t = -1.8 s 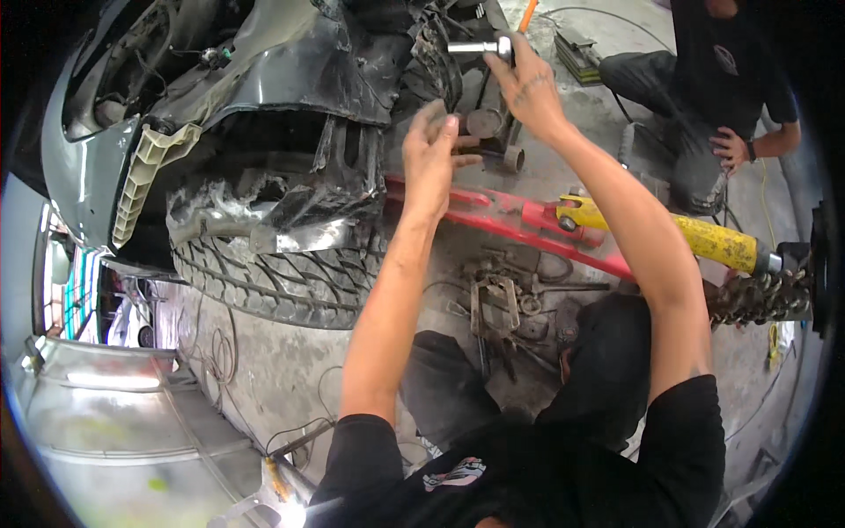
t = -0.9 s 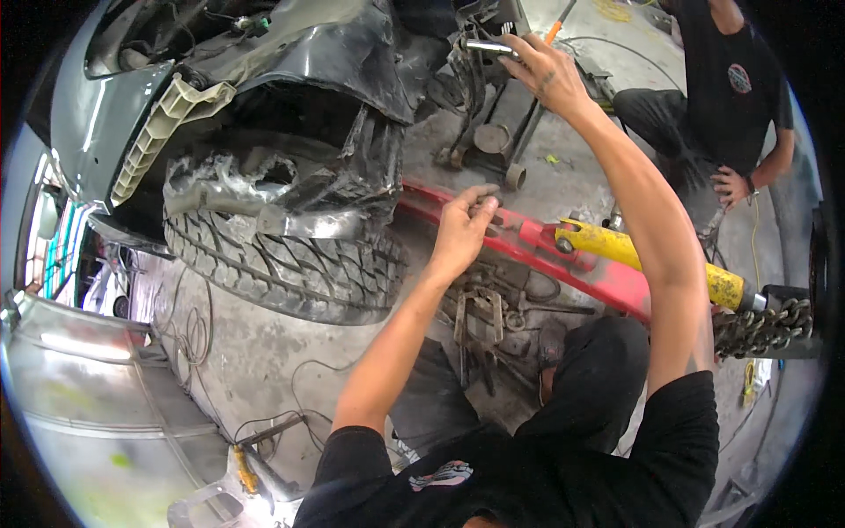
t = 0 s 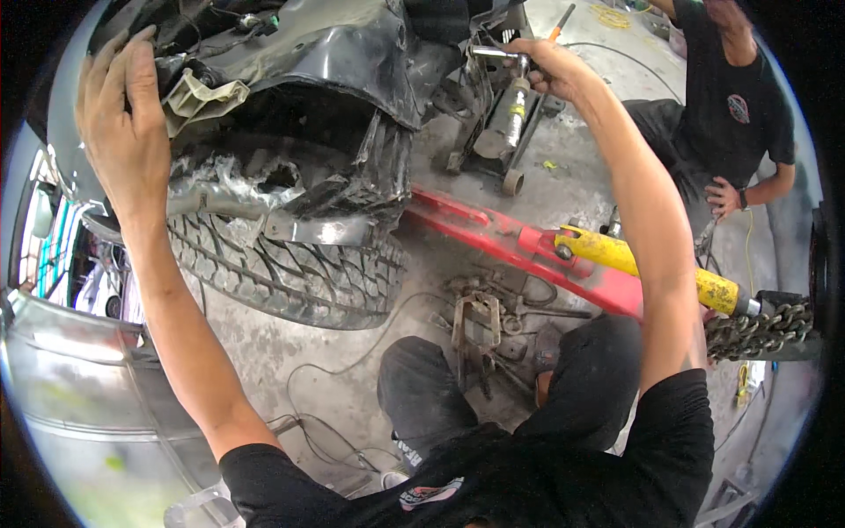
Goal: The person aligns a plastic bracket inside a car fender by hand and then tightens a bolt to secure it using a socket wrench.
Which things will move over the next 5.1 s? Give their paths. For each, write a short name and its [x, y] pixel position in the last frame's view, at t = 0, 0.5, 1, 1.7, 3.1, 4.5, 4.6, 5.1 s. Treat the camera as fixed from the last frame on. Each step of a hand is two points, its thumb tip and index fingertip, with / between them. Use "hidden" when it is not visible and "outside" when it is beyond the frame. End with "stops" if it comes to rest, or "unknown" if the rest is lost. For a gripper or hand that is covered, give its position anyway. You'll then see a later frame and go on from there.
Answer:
chrome ratchet socket wrench: [519, 95] [545, 66] [540, 95] [529, 81] [529, 89] [504, 62] [498, 58] [516, 104]
left hand: [138, 49]/[129, 31] [476, 169]/[465, 139] [474, 79]/[457, 98] [469, 66]/[452, 88] [476, 69]/[463, 73] stops
right hand: [502, 40]/[504, 51] [530, 57]/[535, 55] [528, 86]/[536, 81] [525, 83]/[531, 69] [512, 59]/[510, 48] [497, 66]/[496, 47] [503, 64]/[498, 45] [492, 47]/[490, 58]

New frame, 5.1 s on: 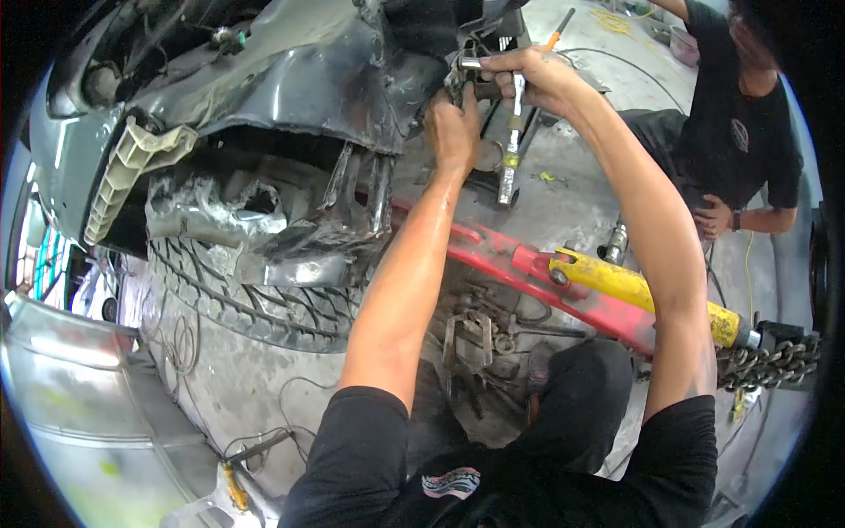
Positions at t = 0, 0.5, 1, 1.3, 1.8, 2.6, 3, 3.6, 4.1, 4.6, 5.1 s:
chrome ratchet socket wrench: [514, 121] [508, 82] [489, 61] [518, 117] [516, 75] [522, 118] [517, 79] [521, 118] [525, 80] [520, 92] [530, 78]
right hand: [488, 57]/[486, 69] [498, 83]/[498, 66] [503, 69]/[487, 51] [480, 64]/[483, 65] [499, 75]/[498, 57] [480, 56]/[480, 67] [498, 74]/[497, 54] [479, 65]/[480, 64] [501, 78]/[501, 63] [482, 67]/[489, 63] [500, 77]/[500, 64]

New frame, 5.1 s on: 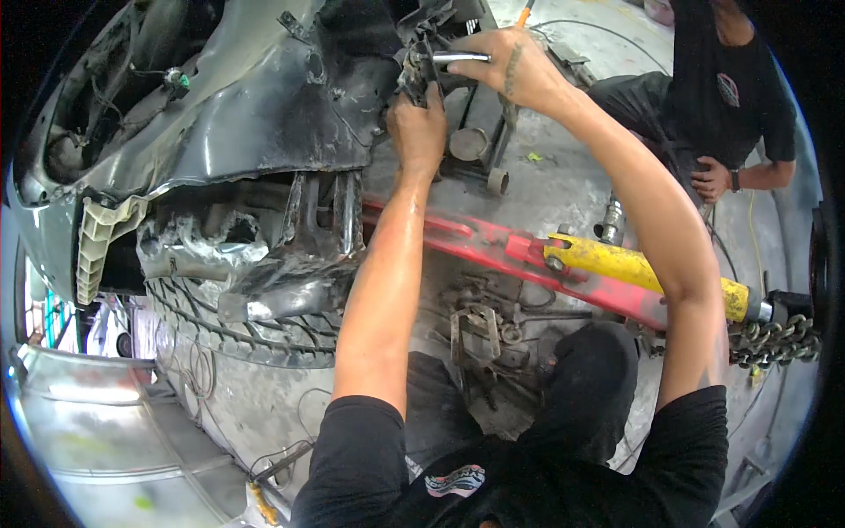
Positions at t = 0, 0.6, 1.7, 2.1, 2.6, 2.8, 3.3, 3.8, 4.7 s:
chrome ratchet socket wrench: [490, 62] [484, 93] [462, 64] [470, 80] [476, 61] [467, 65] [477, 85] [472, 102] [456, 65]
left hand: [435, 82]/[424, 84] [435, 82]/[424, 90] [433, 86]/[420, 88] [438, 84]/[425, 86] [433, 85]/[421, 85] [436, 87]/[424, 84] [481, 106]/[471, 94] [461, 110]/[486, 127] [495, 76]/[492, 68]
right hand: [457, 67]/[456, 53] [432, 53]/[444, 53] [446, 64]/[430, 44] [430, 62]/[446, 51] [449, 66]/[456, 59] [439, 64]/[439, 50] [435, 60]/[428, 49] [428, 38]/[439, 49] [426, 66]/[417, 45]

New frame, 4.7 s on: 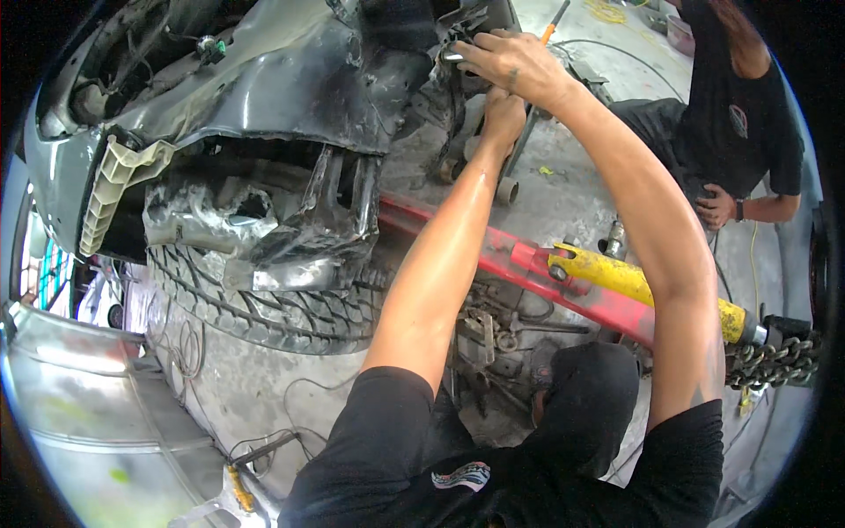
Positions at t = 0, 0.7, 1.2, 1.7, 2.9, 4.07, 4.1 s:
chrome ratchet socket wrench: [494, 71] [513, 109] [506, 80] [503, 104] [507, 74] [509, 107] [505, 106]
left hand: [529, 88]/[526, 79] [510, 153]/[508, 153] [536, 85]/[532, 74] [515, 139]/[514, 157] [536, 61]/[532, 49] [510, 141]/[509, 139] [511, 135]/[509, 132]
right hand: [467, 68]/[462, 47] [478, 56]/[488, 66] [477, 68]/[474, 48] [480, 52]/[482, 53] [497, 69]/[454, 47] [484, 67]/[483, 59] [479, 65]/[477, 54]

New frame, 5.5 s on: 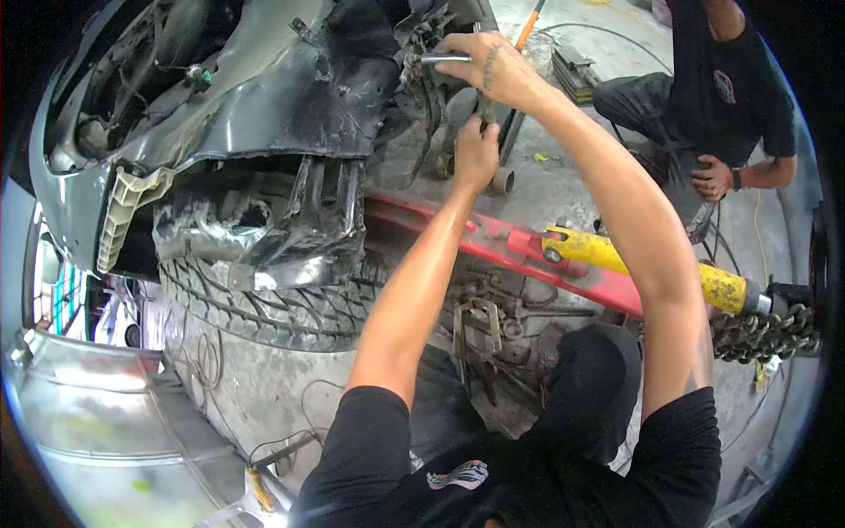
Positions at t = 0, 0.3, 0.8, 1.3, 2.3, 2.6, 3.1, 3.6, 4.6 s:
chrome ratchet socket wrench: [483, 98] [483, 71] [473, 97] [481, 94] [480, 90] [471, 100] [475, 79] [471, 63] [475, 98]
left hand: [494, 123]/[490, 125] [503, 69]/[505, 65] [486, 119]/[488, 137] [492, 119]/[490, 121] [495, 106]/[496, 119] [482, 122]/[483, 136] [496, 83]/[494, 76] [500, 47]/[486, 31] [482, 127]/[486, 139]
right hand: [440, 62]/[441, 48] [452, 63]/[433, 46] [435, 56]/[432, 51] [438, 62]/[443, 49] [442, 58]/[435, 50] [433, 56]/[436, 55] [441, 64]/[436, 45] [451, 62]/[423, 45] [439, 57]/[441, 54]

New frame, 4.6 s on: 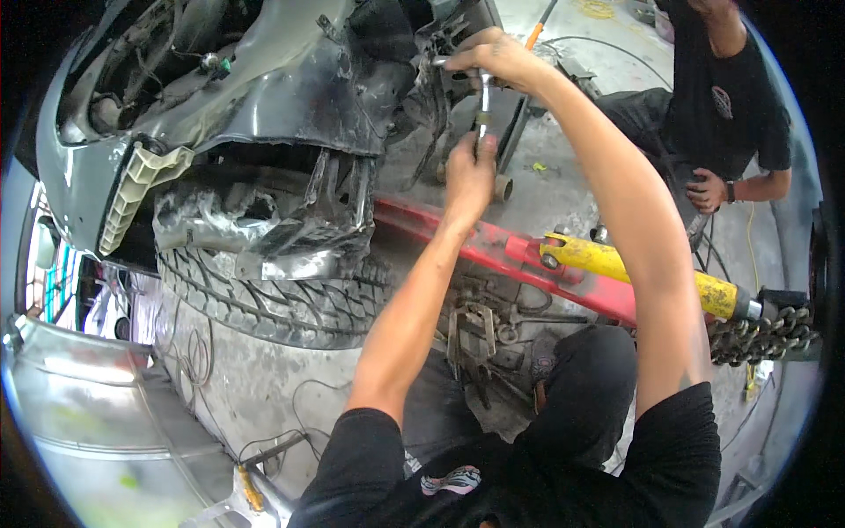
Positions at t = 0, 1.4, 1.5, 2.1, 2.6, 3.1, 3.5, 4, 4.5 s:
chrome ratchet socket wrench: [485, 106] [490, 97] [483, 95] [490, 111] [488, 85] [482, 101] [481, 110] [477, 82] [492, 101]
left hand: [490, 133]/[492, 146] [498, 105]/[504, 117] [493, 112]/[498, 120] [493, 131]/[499, 138] [504, 86]/[504, 80] [496, 116]/[493, 133] [492, 130]/[495, 145] [501, 87]/[502, 85] [494, 118]/[497, 137]
right hand: [453, 65]/[455, 62] [439, 66]/[440, 56] [438, 64]/[437, 53] [462, 68]/[466, 66] [445, 68]/[444, 53] [447, 62]/[449, 56] [449, 67]/[452, 63] [443, 68]/[439, 53] [450, 62]/[450, 60]

